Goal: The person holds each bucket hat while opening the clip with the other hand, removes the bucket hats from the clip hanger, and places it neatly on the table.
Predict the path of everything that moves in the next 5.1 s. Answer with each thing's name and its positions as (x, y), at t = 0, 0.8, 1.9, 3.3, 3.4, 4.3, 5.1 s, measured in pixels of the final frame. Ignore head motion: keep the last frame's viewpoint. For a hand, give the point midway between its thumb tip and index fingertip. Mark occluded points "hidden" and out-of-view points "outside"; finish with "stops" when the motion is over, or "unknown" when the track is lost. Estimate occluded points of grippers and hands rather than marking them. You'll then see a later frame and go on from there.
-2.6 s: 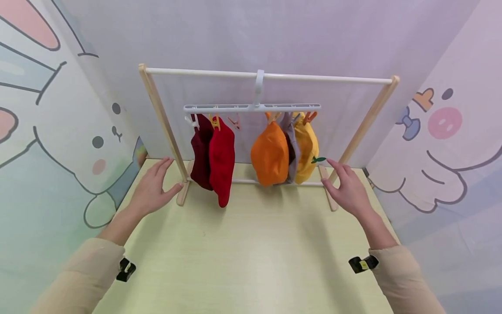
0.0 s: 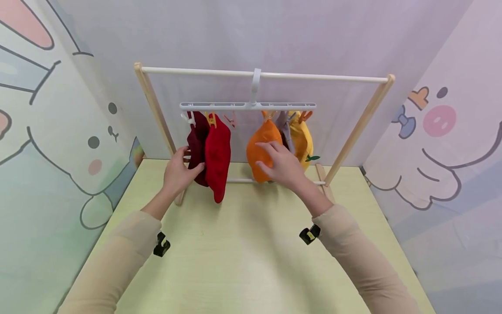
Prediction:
maroon bucket hat: (197, 152) (199, 154) (201, 167) (208, 186) (210, 186) (211, 189) (213, 191)
left hand: (194, 155) (197, 156) (196, 170) (207, 187) (208, 188) stops
right hand: (256, 154) (236, 157) (217, 152) (200, 147) (201, 148) stops

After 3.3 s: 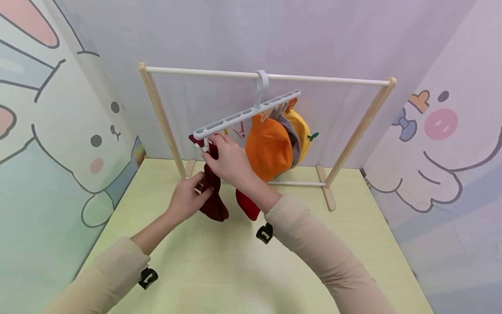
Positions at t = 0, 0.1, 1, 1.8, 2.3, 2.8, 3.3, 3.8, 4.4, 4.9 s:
maroon bucket hat: (211, 185) (212, 185) (214, 189) (215, 190) (217, 201) (213, 205) (207, 202) (198, 196) (178, 195) (159, 196)
left hand: (209, 186) (210, 188) (213, 191) (212, 191) (210, 192) (206, 193) (199, 191) (189, 189) (165, 186) (144, 185)

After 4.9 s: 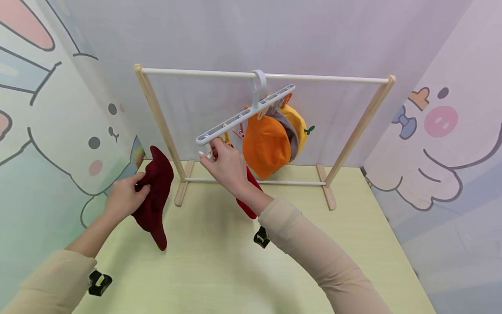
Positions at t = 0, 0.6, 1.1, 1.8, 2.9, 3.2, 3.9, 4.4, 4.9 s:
maroon bucket hat: (156, 197) (135, 193) (125, 196) (124, 199) (154, 195) (155, 197) (129, 216) stops
left hand: (141, 187) (121, 177) (113, 179) (119, 185) (145, 199) (148, 201) (157, 209) (160, 215) (161, 217)

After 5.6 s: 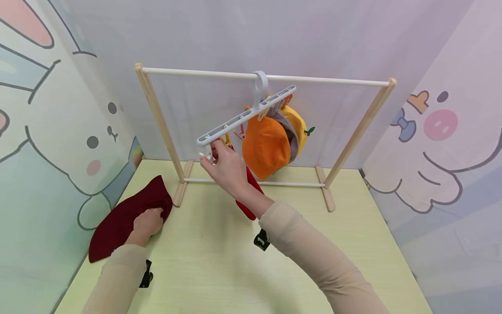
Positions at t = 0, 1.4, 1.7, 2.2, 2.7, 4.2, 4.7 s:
left hand: (156, 219) (158, 218) (159, 215) (161, 207) (168, 202) (200, 194) (208, 189)
right hand: (203, 152) (200, 151) (199, 150) (196, 148) (195, 147) (193, 143) (204, 143)

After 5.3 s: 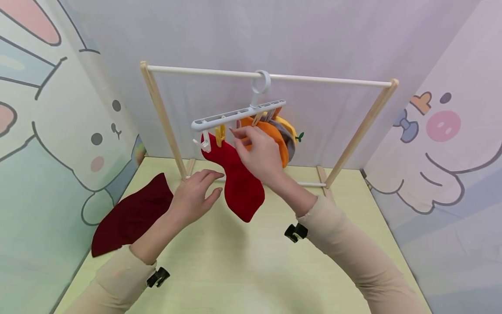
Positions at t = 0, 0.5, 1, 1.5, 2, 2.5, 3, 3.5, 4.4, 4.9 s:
red bucket hat: (239, 179) (239, 179) (239, 179) (243, 183) (235, 180) (229, 167) (223, 163) (223, 165) (226, 172) (229, 175)
left hand: (220, 184) (227, 176) (239, 163) (241, 166) (237, 170) (226, 161) (212, 159) (207, 162) (212, 175) (217, 179)
right hand: (233, 137) (248, 137) (255, 137) (257, 139) (255, 141) (250, 142) (243, 144) (239, 143) (232, 142) (227, 139)

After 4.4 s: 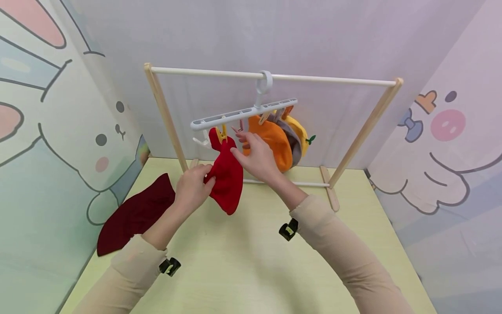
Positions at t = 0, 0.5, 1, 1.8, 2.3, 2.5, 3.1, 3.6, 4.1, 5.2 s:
red bucket hat: (226, 173) (229, 176) (232, 178) (234, 180) (236, 181) (235, 181) (236, 185) (228, 204) (221, 207) (200, 209)
left hand: (214, 176) (218, 179) (222, 180) (225, 184) (227, 185) (226, 184) (225, 184) (220, 186) (214, 186) (194, 187)
right hand: (233, 143) (228, 139) (227, 138) (225, 137) (226, 135) (227, 135) (231, 133) (231, 134) (227, 137) (226, 137)

